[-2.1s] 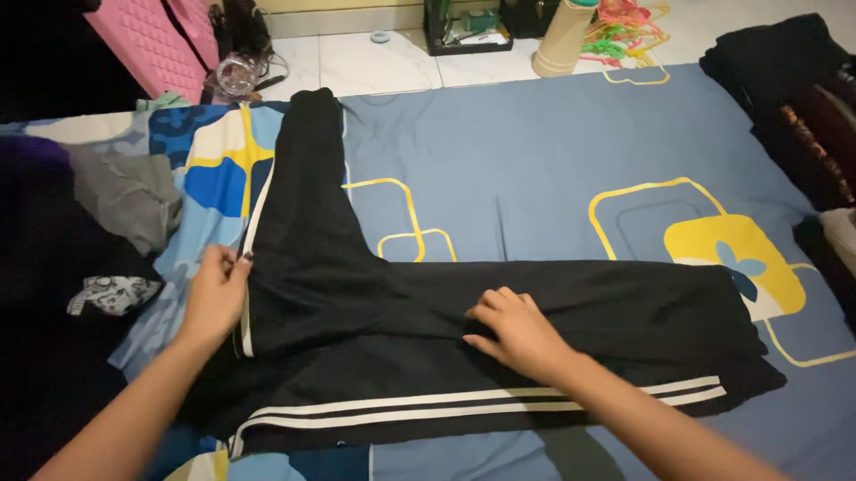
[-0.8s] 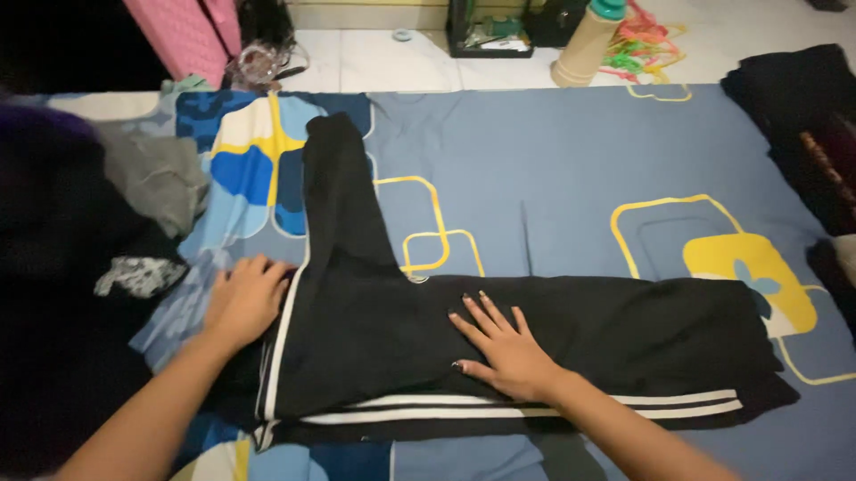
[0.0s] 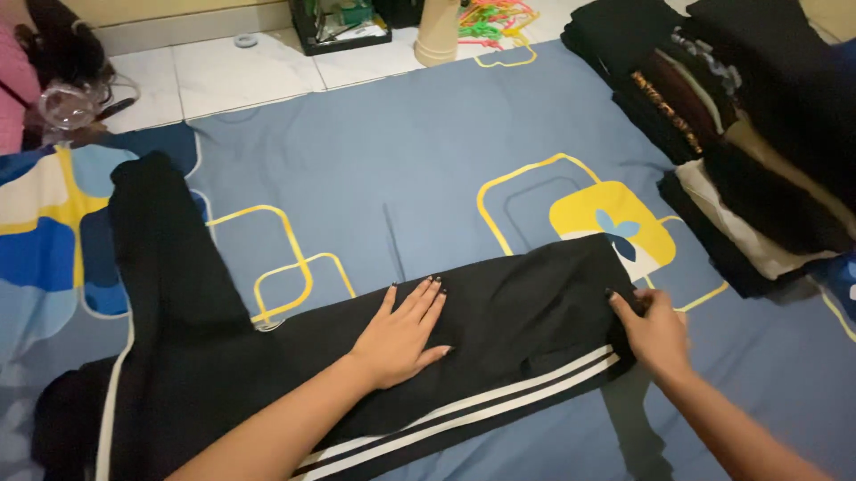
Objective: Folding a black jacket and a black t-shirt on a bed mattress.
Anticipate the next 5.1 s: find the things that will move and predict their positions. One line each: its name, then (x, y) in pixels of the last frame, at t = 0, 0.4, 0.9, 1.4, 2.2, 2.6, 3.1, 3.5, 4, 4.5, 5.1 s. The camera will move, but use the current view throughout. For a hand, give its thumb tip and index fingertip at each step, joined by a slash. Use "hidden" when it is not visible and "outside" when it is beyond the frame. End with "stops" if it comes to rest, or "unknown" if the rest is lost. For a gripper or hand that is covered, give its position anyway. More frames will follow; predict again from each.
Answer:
black jacket with white stripes: (328, 381) (325, 377) (334, 379) (339, 381) (302, 390) (321, 387) (290, 396) (304, 407) (333, 385) (401, 345) (395, 363)
left hand: (445, 349)/(438, 294) (506, 344)/(491, 277) (516, 371)/(506, 296) (433, 366)/(429, 310) (117, 305)/(106, 290) (133, 259)/(175, 276) (178, 274)/(158, 217) (198, 302)/(230, 286) (217, 335)/(236, 342) (204, 357)/(206, 354) (181, 355)/(185, 357)
right hand: (614, 297)/(641, 297) (616, 297)/(621, 299) (623, 279)/(631, 256) (514, 282)/(526, 256) (190, 279)/(201, 271) (190, 343)/(163, 327) (244, 189)/(206, 212) (180, 438)/(164, 407) (353, 319)/(336, 318) (603, 305)/(599, 269) (609, 287)/(620, 266)

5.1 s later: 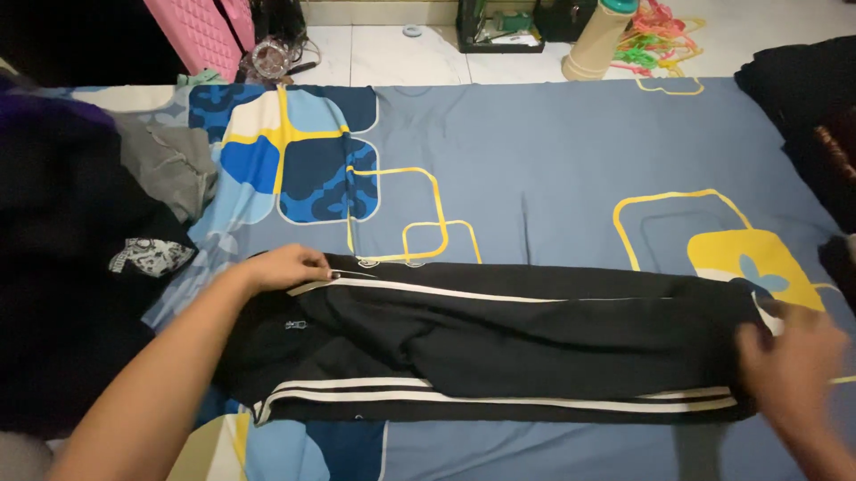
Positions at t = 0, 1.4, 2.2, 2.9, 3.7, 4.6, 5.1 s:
left hand: (329, 279)/(328, 283) (379, 259)/(376, 257) (357, 261)/(345, 263) (293, 297)/(303, 282) (283, 271)/(289, 261) (374, 333)/(374, 278) (392, 367)/(406, 331)
right hand: (740, 337)/(760, 320) (463, 401)/(472, 418) (524, 411)/(509, 402) (757, 287)/(777, 287) (764, 309)/(774, 321) (477, 446)/(446, 404) (466, 411)/(441, 390)

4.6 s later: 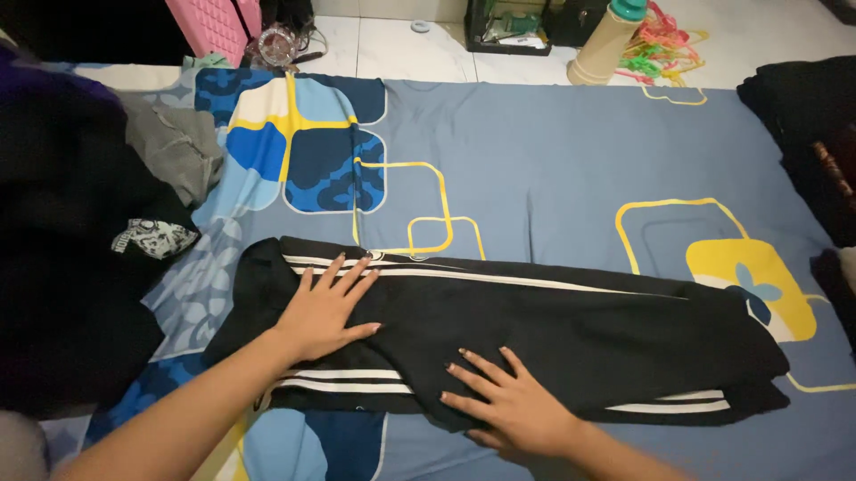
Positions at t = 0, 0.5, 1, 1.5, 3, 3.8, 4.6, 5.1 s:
black jacket with white stripes: (498, 337) (499, 331) (491, 338) (465, 341) (433, 329) (427, 334) stops
left hand: (376, 325)/(378, 269) (396, 359)/(411, 323) (434, 365)/(425, 354) (538, 365)/(552, 335) (565, 300)/(557, 325) (533, 341)/(510, 307) (530, 347)/(504, 316) (535, 340)/(497, 302)
right hand: (474, 440)/(445, 398) (466, 405)/(443, 383) (540, 355)/(545, 337) (720, 341)/(738, 340) (587, 324)/(581, 307) (630, 296)/(609, 282) (583, 253)/(591, 255) (570, 347)/(594, 306)

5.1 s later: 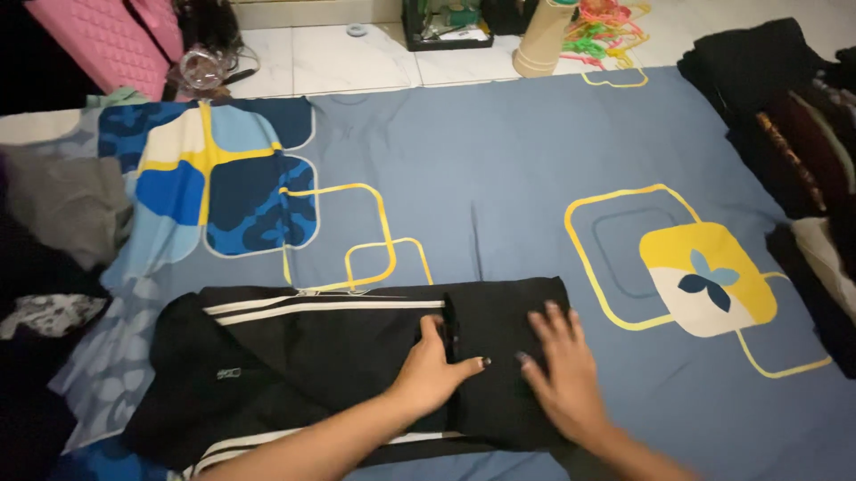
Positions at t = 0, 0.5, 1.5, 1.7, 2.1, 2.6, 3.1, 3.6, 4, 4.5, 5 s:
black jacket with white stripes: (368, 374) (380, 368) (267, 372) (259, 373) (262, 380) (265, 372) (262, 376) (295, 373) (283, 378) (283, 349) (372, 293)
left hand: (483, 363)/(444, 323) (440, 344)/(443, 311) (193, 329)/(199, 329) (205, 324)/(174, 319) (297, 356)/(274, 297) (298, 353)/(273, 299) (293, 354)/(270, 299) (336, 447)/(324, 415) (249, 417)/(270, 414) (214, 344)/(230, 341) (316, 263)/(317, 257)
right hand: (524, 363)/(544, 316) (535, 330)/(549, 315) (351, 472)/(332, 410) (327, 451)/(314, 391) (318, 397)/(327, 321) (333, 424)/(332, 352) (327, 365)/(329, 304) (304, 289)/(334, 284) (312, 310)/(328, 298) (335, 293)/(333, 297) (438, 264)/(428, 250)

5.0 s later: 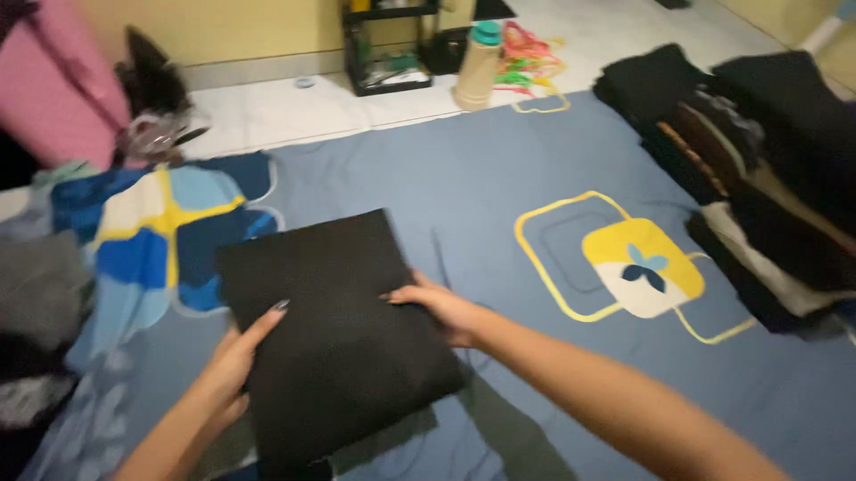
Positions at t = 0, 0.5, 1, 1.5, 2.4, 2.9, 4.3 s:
black jacket with white stripes: (337, 334) (721, 353) outside outside outside outside hidden
left hand: (277, 315)/(279, 308) (709, 288)/(692, 269) outside outside/(845, 312) outside (803, 432)/outside (53, 421)/outside
right hand: (395, 295)/(385, 283) (804, 362)/(762, 354) outside outside outside outside (173, 338)/(155, 301)

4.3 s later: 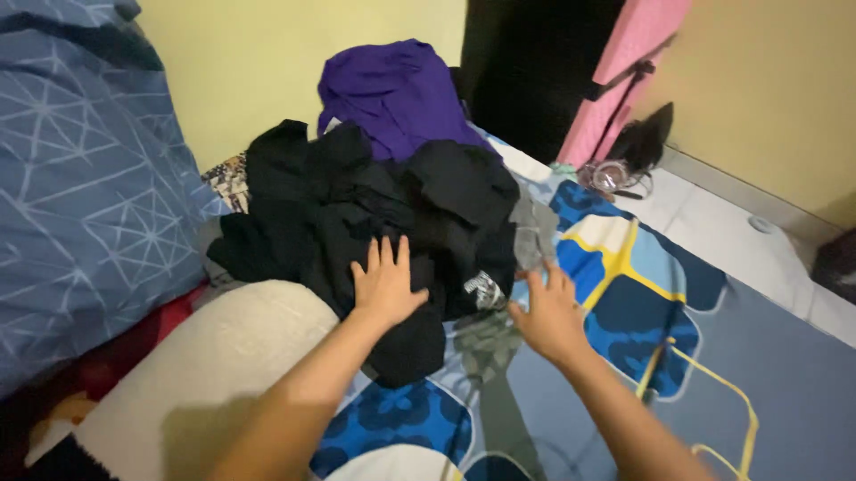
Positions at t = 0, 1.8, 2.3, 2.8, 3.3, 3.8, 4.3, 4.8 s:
black t-shirt: (428, 200) hidden (723, 343) (685, 399) (719, 436) outside outside (717, 439)
left hand: (424, 291)/(402, 233) (355, 208)/(319, 166) (661, 322)/(701, 284) (702, 449)/(696, 430) outside outside/(749, 439) (638, 290)/(646, 271) (644, 387)/(597, 366)

